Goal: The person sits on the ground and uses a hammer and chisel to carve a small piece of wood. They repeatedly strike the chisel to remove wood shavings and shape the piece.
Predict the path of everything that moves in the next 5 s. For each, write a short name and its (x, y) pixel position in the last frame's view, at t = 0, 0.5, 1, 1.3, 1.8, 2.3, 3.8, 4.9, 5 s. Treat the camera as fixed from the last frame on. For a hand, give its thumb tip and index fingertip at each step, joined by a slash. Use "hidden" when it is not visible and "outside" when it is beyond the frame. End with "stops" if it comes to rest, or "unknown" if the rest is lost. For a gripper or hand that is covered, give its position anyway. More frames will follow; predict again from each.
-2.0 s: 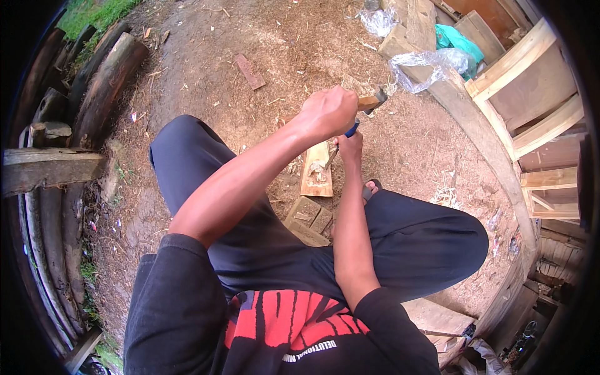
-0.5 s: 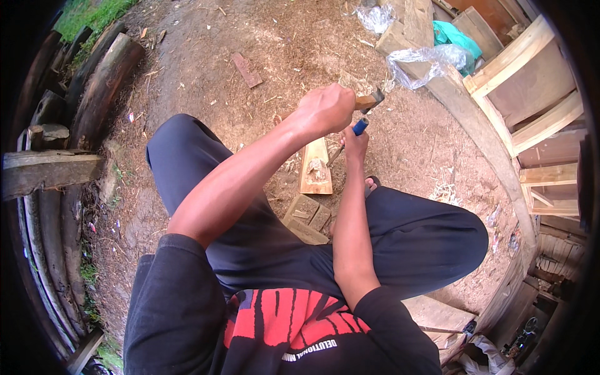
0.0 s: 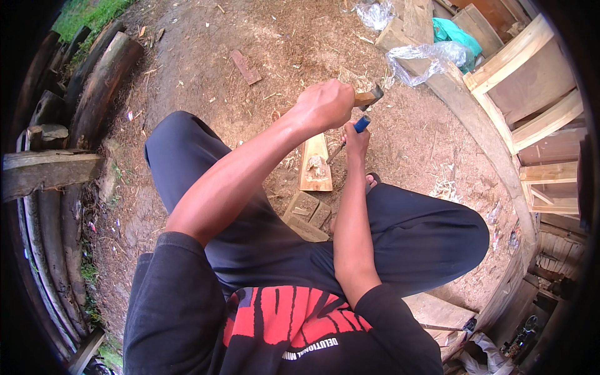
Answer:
claw hammer with wooden handle: (360, 98) (360, 99) (360, 100) (360, 100) (372, 111) (379, 108) (384, 109) (386, 105) (382, 112)
left hand: (340, 105)/(337, 106) (341, 105)/(338, 107) (339, 105)/(337, 106) (341, 106)/(338, 107) (356, 113)/(352, 112) (362, 112)/(356, 112) (368, 115)/(359, 116) (367, 112)/(367, 110) (364, 114)/(363, 110)
right hand: (345, 122)/(344, 124) (349, 124)/(346, 125) (350, 124)/(347, 124) (348, 123)/(347, 125) (351, 121)/(348, 125) (355, 122)/(352, 125) (362, 119)/(357, 124) (353, 123)/(352, 128) (352, 124)/(349, 127)

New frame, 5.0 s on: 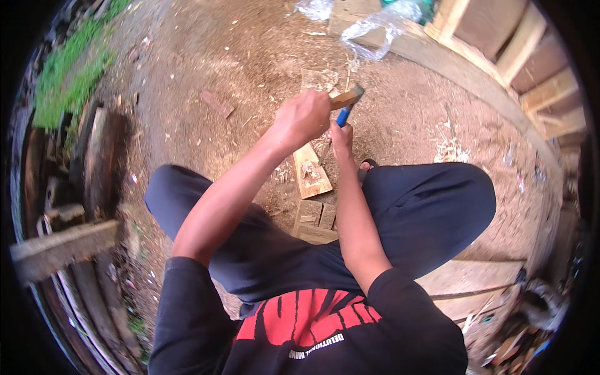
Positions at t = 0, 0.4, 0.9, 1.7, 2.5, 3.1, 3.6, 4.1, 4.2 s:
claw hammer with wooden handle: (338, 101) (335, 91) (338, 93) (325, 99) (335, 95) (338, 95) (331, 89) (319, 89) (324, 91)
chisel with blue handle: (336, 131) (327, 134) (327, 130) (329, 130) (327, 130) (327, 130) (321, 138) (326, 132) (329, 137)
left hand: (320, 110)/(321, 107) (326, 99)/(323, 94) (330, 91)/(326, 88) (315, 103)/(310, 101) (328, 95)/(324, 92) (330, 98)/(327, 94) (323, 96)/(318, 95) (316, 98)/(308, 97) (317, 99)/(311, 98)
right hand: (327, 121)/(327, 125) (319, 122)/(319, 127) (319, 119)/(320, 125) (320, 120)/(319, 126) (319, 120)/(318, 127) (319, 119)/(319, 127) (313, 129)/(313, 135) (317, 120)/(318, 127) (318, 123)/(318, 128)

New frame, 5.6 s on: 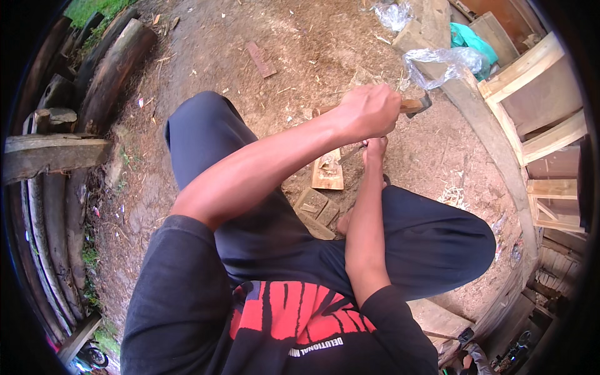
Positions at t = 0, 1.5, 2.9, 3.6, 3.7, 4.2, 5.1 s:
claw hammer with wooden handle: (405, 106) (401, 111) (392, 106) (338, 0) outside (341, 6) (350, 34)
chisel with blue handle: (362, 147) (369, 144) (369, 140) (351, 127) (350, 132) (360, 127) (354, 124)
left hand: (388, 111)/(382, 113) (386, 117)/(380, 114) (373, 111)/(367, 112) (328, 15)/(323, 11) (316, 5)/(310, 1) (341, 17)/(339, 24) (355, 44)/(350, 43)
right hand: (371, 124)/(372, 132) (374, 126)/(374, 131) (371, 127)/(370, 126) (351, 113)/(348, 118) (350, 118)/(348, 123) (348, 114)/(350, 114) (346, 114)/(346, 112)

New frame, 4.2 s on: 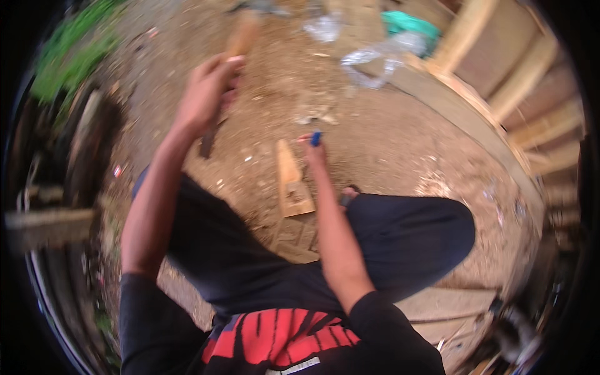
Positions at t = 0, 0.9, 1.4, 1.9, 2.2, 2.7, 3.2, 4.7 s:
claw hammer with wooden handle: (238, 49) (258, 70) (261, 72) (281, 105) (283, 116) (283, 113) (283, 105) (278, 96)
chisel with blue handle: (313, 148) (306, 148) (304, 149) (305, 148) (305, 147) (304, 147) (307, 144) (302, 142)
left hand: (240, 60)/(244, 65) (262, 79)/(263, 78) (264, 82)/(267, 85) (272, 115)/(267, 121) (271, 126)/(265, 129) (271, 122)/(267, 124) (271, 112)/(267, 118) (267, 104)/(266, 107)

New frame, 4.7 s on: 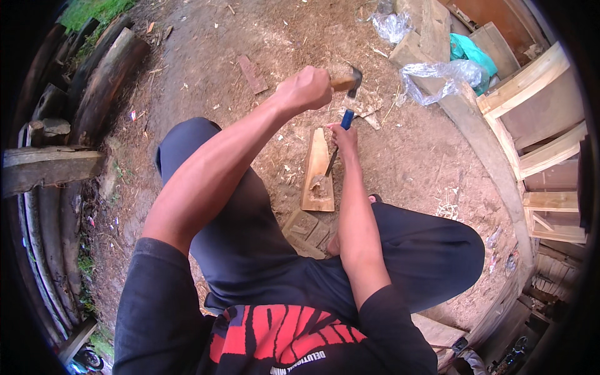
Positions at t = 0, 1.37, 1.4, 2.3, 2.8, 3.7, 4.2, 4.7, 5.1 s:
claw hammer with wooden handle: (337, 83) (338, 88) (337, 95) (341, 86) (345, 88) (341, 90) (342, 101) (348, 99) (346, 90)
left hand: (324, 88)/(320, 91) (322, 94)/(317, 100) (321, 97)/(315, 102) (328, 96)/(323, 99) (331, 95)/(327, 100) (326, 94)/(322, 96) (326, 102)/(322, 105) (330, 107)/(324, 110) (330, 100)/(327, 102)

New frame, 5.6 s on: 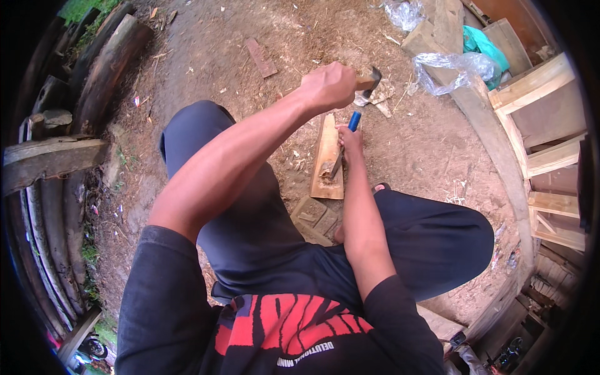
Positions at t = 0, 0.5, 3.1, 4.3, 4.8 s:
claw hammer with wooden handle: (361, 84) (360, 79) (323, 4) (336, 22) (345, 85)
chisel with blue handle: (348, 138) (355, 127) (332, 130) stops
left hand: (344, 88)/(341, 91) (347, 83)/(337, 89) (318, 20)/(312, 21) (332, 33)/(317, 35) (329, 84)/(320, 80)
right hand: (339, 128)/(336, 127) (347, 113)/(345, 112) (326, 121)/(337, 112) (323, 116)/(325, 109) (327, 115)/(327, 121)

